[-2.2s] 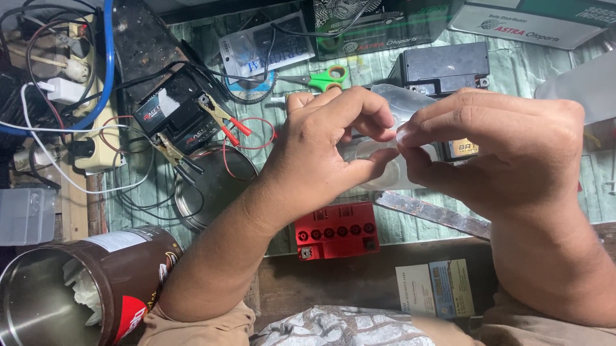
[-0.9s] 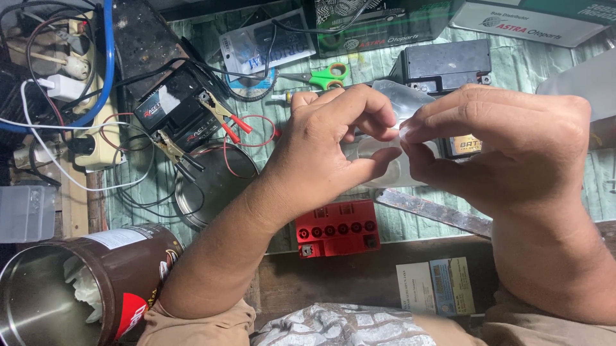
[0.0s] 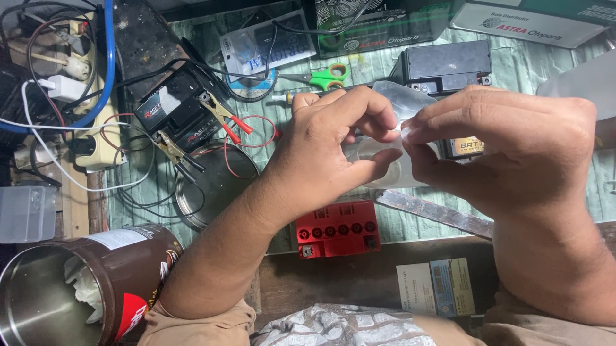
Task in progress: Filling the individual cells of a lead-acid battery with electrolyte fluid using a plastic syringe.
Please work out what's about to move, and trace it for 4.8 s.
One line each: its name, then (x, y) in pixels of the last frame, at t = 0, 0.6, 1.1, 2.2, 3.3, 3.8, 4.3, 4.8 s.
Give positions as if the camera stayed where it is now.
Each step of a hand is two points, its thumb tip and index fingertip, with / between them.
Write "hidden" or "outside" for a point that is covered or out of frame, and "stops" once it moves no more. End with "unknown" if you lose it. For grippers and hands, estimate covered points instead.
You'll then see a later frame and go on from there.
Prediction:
right hand: (403, 130)/(417, 139) (404, 132)/(417, 139) (402, 130)/(420, 139) (406, 129)/(420, 136) (407, 127)/(424, 136) (406, 133)/(426, 136) stops

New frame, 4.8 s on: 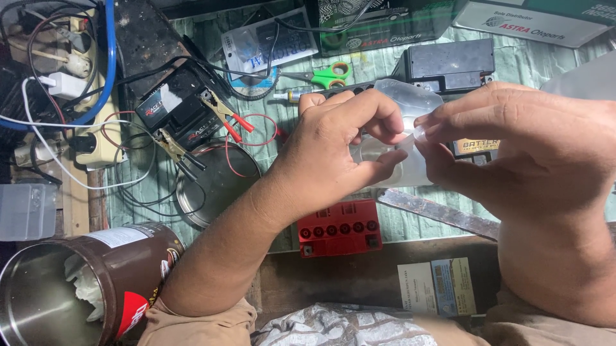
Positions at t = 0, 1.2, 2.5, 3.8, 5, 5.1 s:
clear plastic syringe: (417, 134) (419, 135) (436, 107) (436, 228) (427, 231) (430, 229)
left hand: (408, 157)/(393, 137) (411, 158)/(395, 139) (393, 132)/(399, 85) (340, 226)/(398, 184) (319, 248)/(340, 229) (318, 245)/(323, 226)
right hand: (413, 134)/(434, 134) (416, 140)/(435, 135) (413, 134)/(488, 48) (427, 230)/(501, 209) (417, 234)/(483, 212) (422, 233)/(488, 214)

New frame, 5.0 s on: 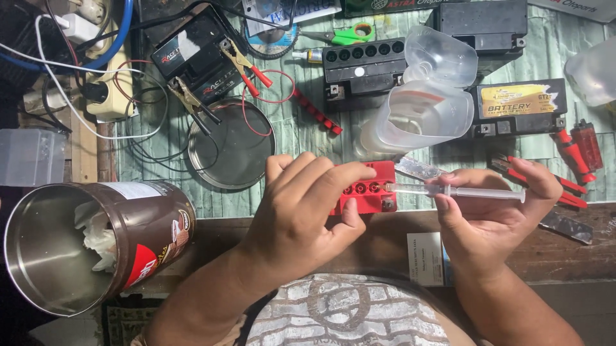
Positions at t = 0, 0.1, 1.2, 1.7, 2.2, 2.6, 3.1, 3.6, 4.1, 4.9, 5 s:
clear plastic syringe: (450, 190) (453, 189) (366, 231) (372, 239) (371, 238) (381, 255) (448, 247) (452, 187) (440, 184) (428, 178) (429, 178)
left hand: (342, 197)/(367, 175) (341, 195)/(349, 174) (363, 250)/(363, 258) (368, 257)/(365, 261) (369, 255)/(367, 260) (378, 254)/(400, 257) (383, 274)/(401, 264) (365, 189)/(376, 181) (395, 174)/(411, 173) (399, 190)/(406, 156) (393, 188)/(406, 155)
right hand: (439, 195)/(512, 169) (444, 193)/(517, 171) (403, 231)/(430, 191) (405, 231)/(422, 195) (407, 238)/(424, 218) (384, 269)/(369, 288) (450, 254)/(469, 253) (461, 190)/(541, 190) (446, 192)/(494, 184) (409, 196)/(467, 177) (413, 195)/(466, 175)

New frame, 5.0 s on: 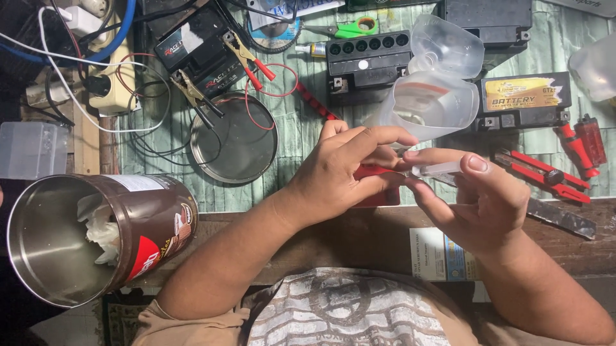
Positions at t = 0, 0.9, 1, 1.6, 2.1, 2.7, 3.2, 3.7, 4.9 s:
right hand: (417, 188)/(472, 165) (421, 190)/(462, 166) (420, 189)/(463, 167) (420, 187)/(465, 166) (419, 187)/(461, 168) (416, 188)/(456, 171) stops

